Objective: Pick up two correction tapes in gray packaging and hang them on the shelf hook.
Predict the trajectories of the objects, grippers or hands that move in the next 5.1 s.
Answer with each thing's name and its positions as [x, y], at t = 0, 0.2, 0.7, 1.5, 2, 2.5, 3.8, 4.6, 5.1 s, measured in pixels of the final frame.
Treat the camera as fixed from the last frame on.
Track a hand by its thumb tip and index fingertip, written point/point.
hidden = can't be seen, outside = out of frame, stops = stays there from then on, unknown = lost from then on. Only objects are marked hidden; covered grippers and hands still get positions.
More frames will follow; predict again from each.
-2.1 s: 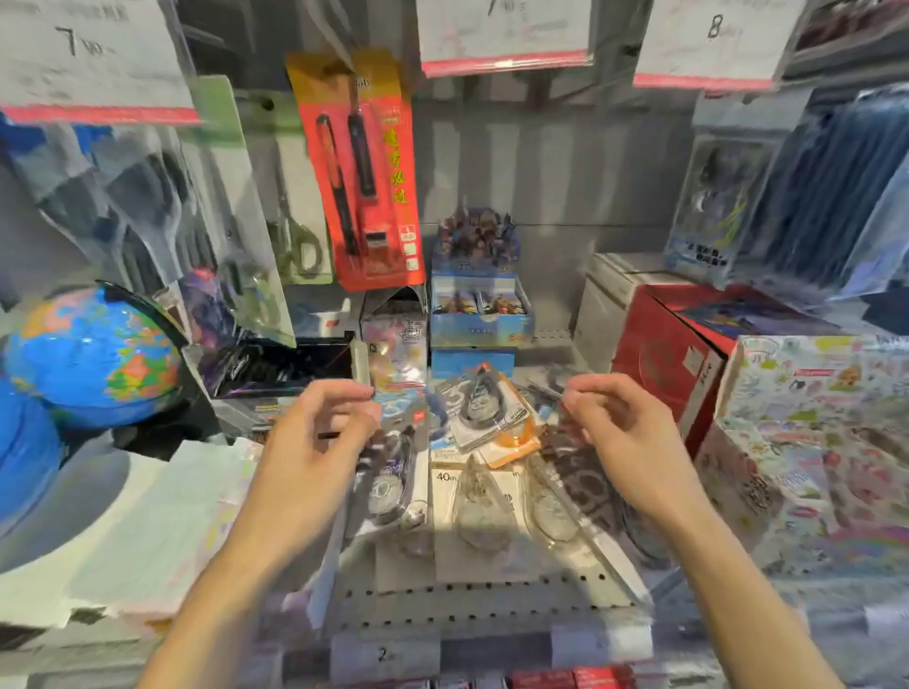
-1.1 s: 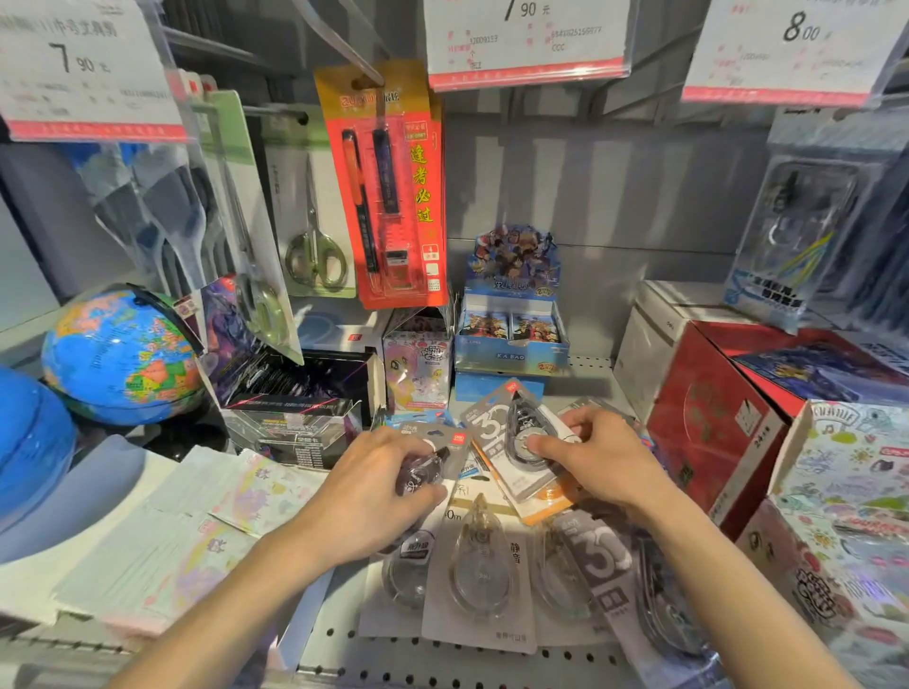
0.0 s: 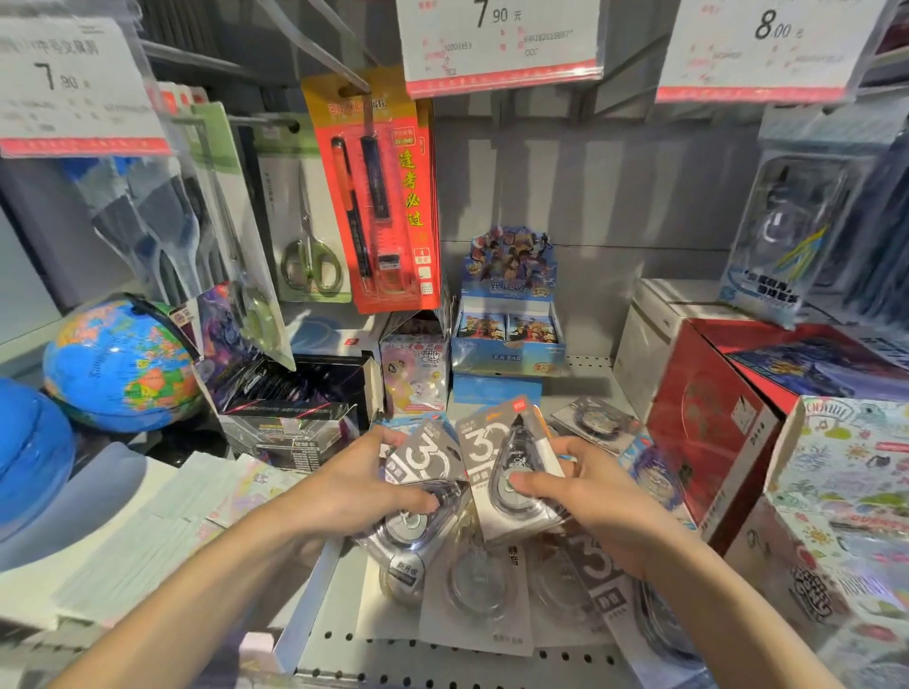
gray-packaged correction tape: [511, 467] [510, 449] [559, 348] outside outside outside [776, 182] hidden hidden
gray-packaged correction tape: [416, 493] [414, 461] [448, 363] outside outside outside outside outside outside
left hand: [444, 507]/[414, 448] [427, 473]/[409, 414] [458, 394]/[439, 347] [900, 297]/[870, 223] outside outside [876, 107]/outside [814, 214]/[873, 153] outside
right hand: [511, 479]/[524, 458] [511, 471]/[525, 441] [568, 387]/[573, 351] outside outside outside [783, 187]/[774, 176] outside/[887, 234] outside

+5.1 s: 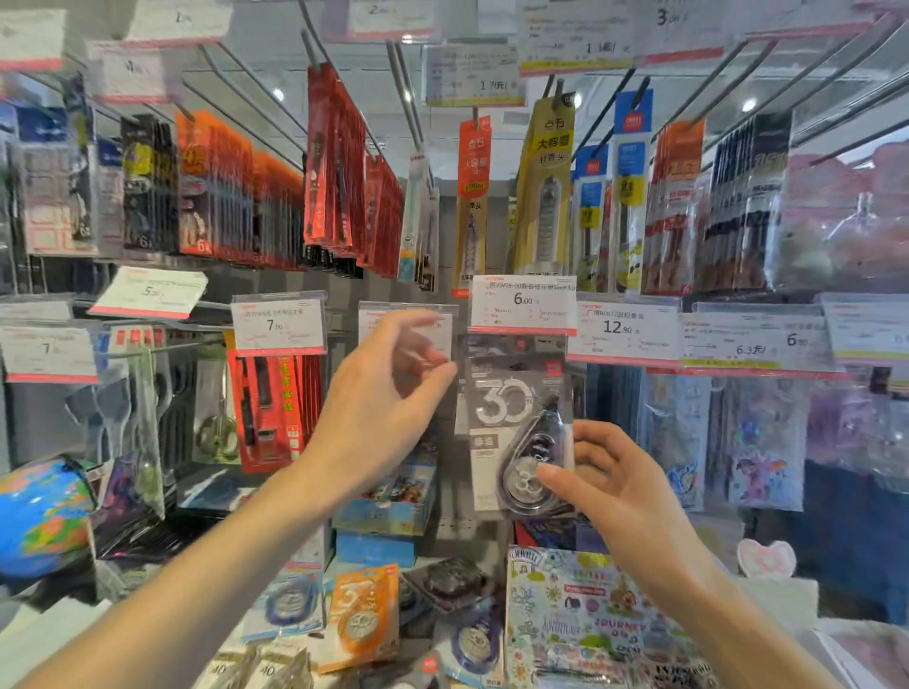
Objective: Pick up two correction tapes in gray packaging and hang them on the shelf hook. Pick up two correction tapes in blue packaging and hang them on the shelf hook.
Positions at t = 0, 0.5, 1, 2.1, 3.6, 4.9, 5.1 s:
gray-packaged correction tape: [520, 433] [528, 427] [518, 401] [498, 392] [490, 383] stops
gray-packaged correction tape: [401, 680] [401, 680] [401, 680] [401, 680] [401, 680] outside outside
left hand: [451, 362]/[443, 318] [470, 298]/[482, 286] [470, 305]/[481, 288] [476, 403]/[459, 364] [310, 566]/[314, 546] outside/[406, 653] [381, 667]/[399, 621]
right hand: [543, 467]/[553, 434] [549, 463]/[562, 428] [544, 432]/[554, 397] [511, 401]/[534, 362] [485, 568]/[474, 560] outside/[447, 667] [411, 682]/[448, 635]

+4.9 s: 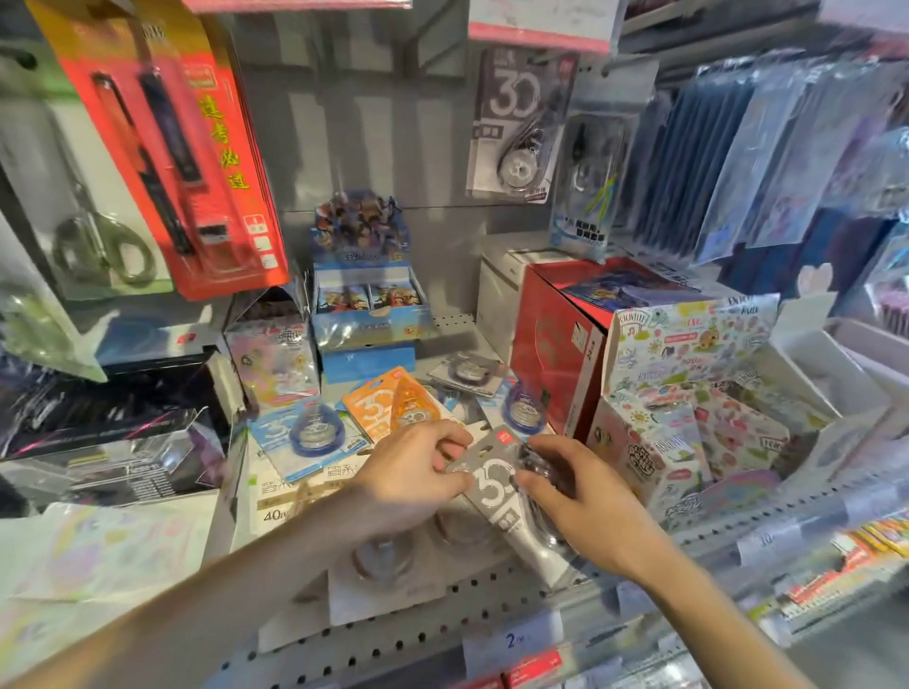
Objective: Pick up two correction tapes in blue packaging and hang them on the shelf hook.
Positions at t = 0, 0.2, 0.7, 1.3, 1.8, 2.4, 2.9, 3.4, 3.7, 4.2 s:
gray-packaged correction tape: [518, 501] [514, 477] [415, 383] [358, 375] [352, 388] [356, 393] [340, 385] [335, 330] [401, 279] [682, 169]
gray-packaged correction tape: [470, 374] [470, 374] [464, 373] [455, 371] [455, 369] [406, 384] [394, 383] [434, 321] [531, 261] outside
left hand: [469, 475]/[473, 438] [468, 456]/[471, 414] [385, 379]/[395, 371] [355, 391]/[337, 358] [355, 394]/[331, 366] [372, 394]/[349, 377] [365, 412]/[336, 371] [345, 357]/[321, 324] [412, 314]/[373, 271] [639, 216]/[608, 159]
right hand: [518, 472]/[525, 436] [517, 457]/[531, 411] [435, 351]/[446, 337] [446, 351]/[453, 337] [434, 380]/[442, 364] [399, 411]/[387, 397] [399, 403]/[430, 355] [448, 354]/[470, 311] [537, 307]/[550, 256] [804, 230]/[790, 171]

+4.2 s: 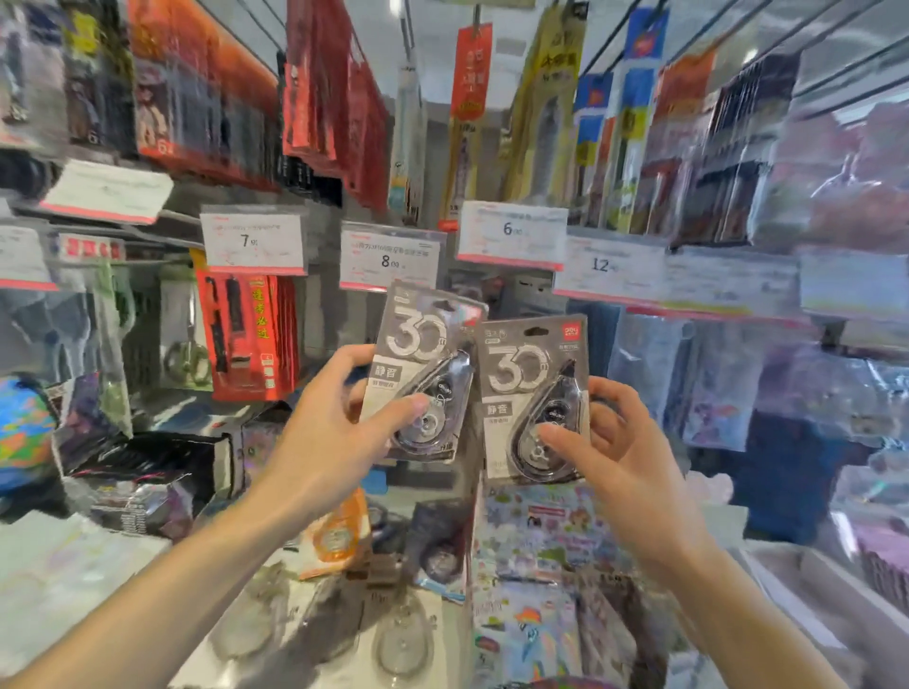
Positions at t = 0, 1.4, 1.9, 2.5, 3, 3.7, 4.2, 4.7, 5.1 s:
gray-packaged correction tape: [425, 374] [387, 293] [386, 302] [404, 332] [457, 368] [505, 361] [496, 334] [487, 342] [475, 333]
gray-packaged correction tape: [533, 399] [496, 348] [484, 334] [457, 320] stops
left hand: [421, 397]/[403, 359] [389, 316]/[370, 273] [385, 321]/[365, 290] [392, 347]/[380, 316] [448, 367]/[460, 337] [461, 229]/[469, 217] [456, 226]/[463, 214] [445, 349]/[446, 330] [457, 340]/[441, 295]
right hand: [550, 429]/[568, 384] [508, 353]/[540, 313] [494, 341]/[527, 302] [496, 365]/[492, 362] [471, 391]/[486, 356] [523, 387]/[537, 345] [517, 355]/[531, 311] [502, 350]/[540, 293] [486, 341]/[518, 295]

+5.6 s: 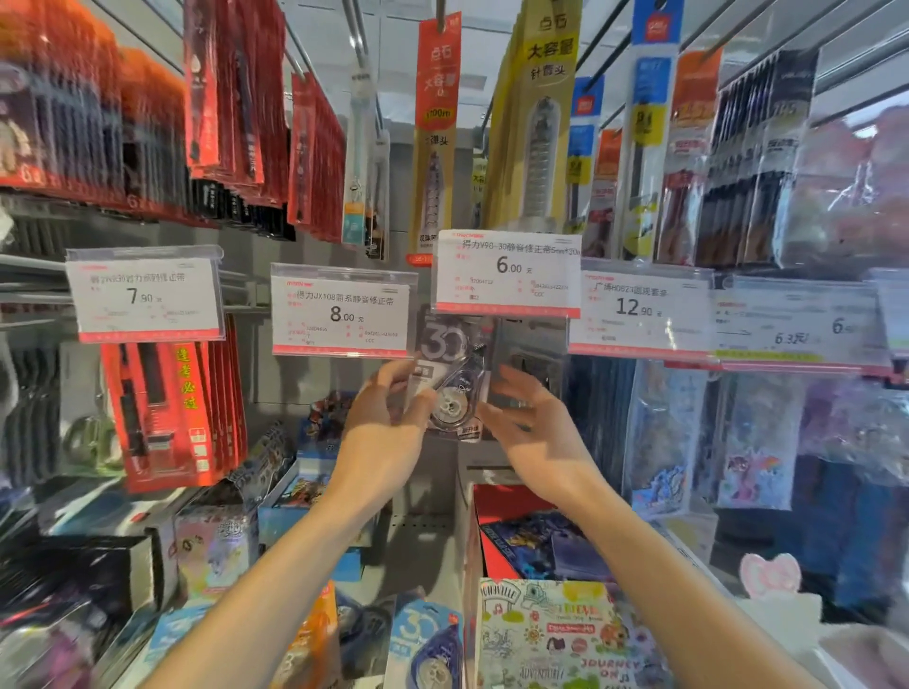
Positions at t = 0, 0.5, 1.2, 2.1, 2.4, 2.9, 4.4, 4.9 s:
blue-packaged correction tape: [193, 650] [193, 650] [193, 650] [202, 642] [185, 633] [205, 599] [293, 600] [282, 589]
blue-packaged correction tape: [426, 649] [426, 649] [426, 649] [426, 649] [426, 649] [426, 649] [395, 648] [332, 600]
orange-packaged correction tape: [310, 646] [310, 646] [310, 646] [281, 661] [272, 663] [273, 687] stops
left hand: [427, 388]/[422, 355] [383, 501]/[387, 482] [19, 620]/[29, 602] [221, 666]/[217, 651] [203, 654]/[202, 623] [201, 644]/[220, 555] [283, 630]/[280, 574] [281, 611]/[285, 572]
right hand: [478, 406]/[495, 365] [561, 497]/[550, 485] [314, 615]/[301, 606] [283, 655]/[320, 615] [282, 652]/[318, 612] [265, 587]/[282, 573] [389, 662]/[415, 623] [316, 625]/[361, 557]

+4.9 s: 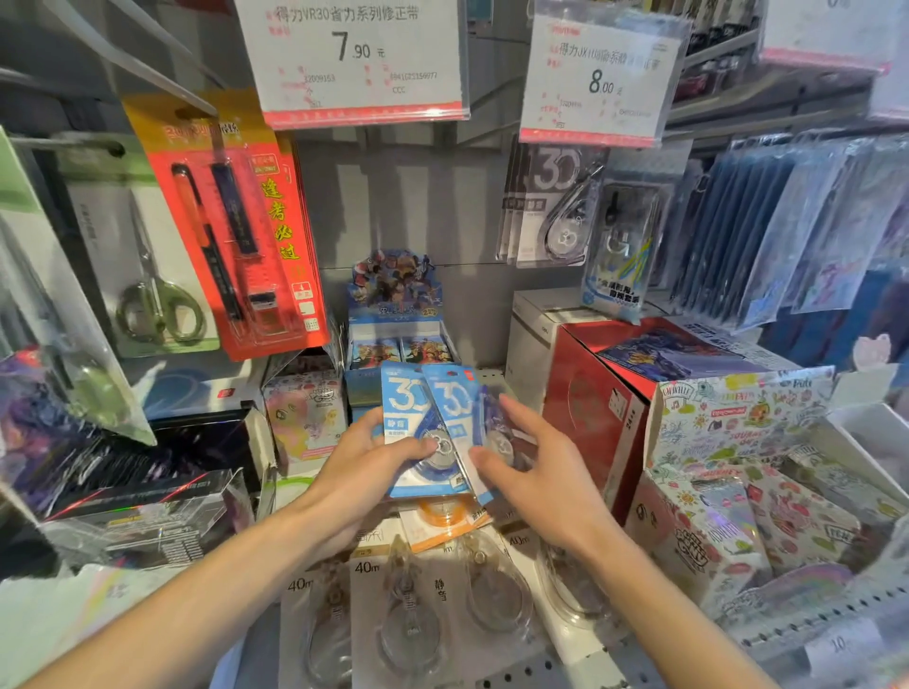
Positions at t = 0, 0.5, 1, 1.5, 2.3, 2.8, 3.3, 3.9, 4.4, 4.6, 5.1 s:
blue-packaged correction tape: [420, 432] [364, 424] [356, 389] [535, 343] [856, 110] [860, 57] [686, 100] [683, 138] [708, 228] [720, 251] [769, 247]
blue-packaged correction tape: [479, 432] [421, 436] [456, 405] [700, 338] [847, 267] [808, 194] [728, 210] [592, 208] [642, 186] [670, 173] [772, 127]
white and red 6.00 price tag: [831, 31] [831, 31] [831, 31] [831, 31] outside outside [800, 23] stops
left hand: [435, 447]/[421, 417] [387, 443]/[375, 411] [368, 427]/[345, 387] [538, 380]/[504, 315] [829, 175]/[738, 35] [813, 131]/outside [643, 178]/[605, 60] [674, 190]/[595, 112] [669, 254]/[680, 190] [694, 261]/[697, 206] [750, 89]/outside
right hand: [477, 452]/[494, 394] [438, 447]/[452, 383] [478, 427]/[490, 375] [694, 363]/[708, 306] [833, 296]/[812, 229] [789, 214]/[800, 152] [726, 209]/[755, 135] [607, 210]/[612, 184] [726, 257]/[699, 238] [732, 277]/[717, 234] [790, 270]/[799, 214]

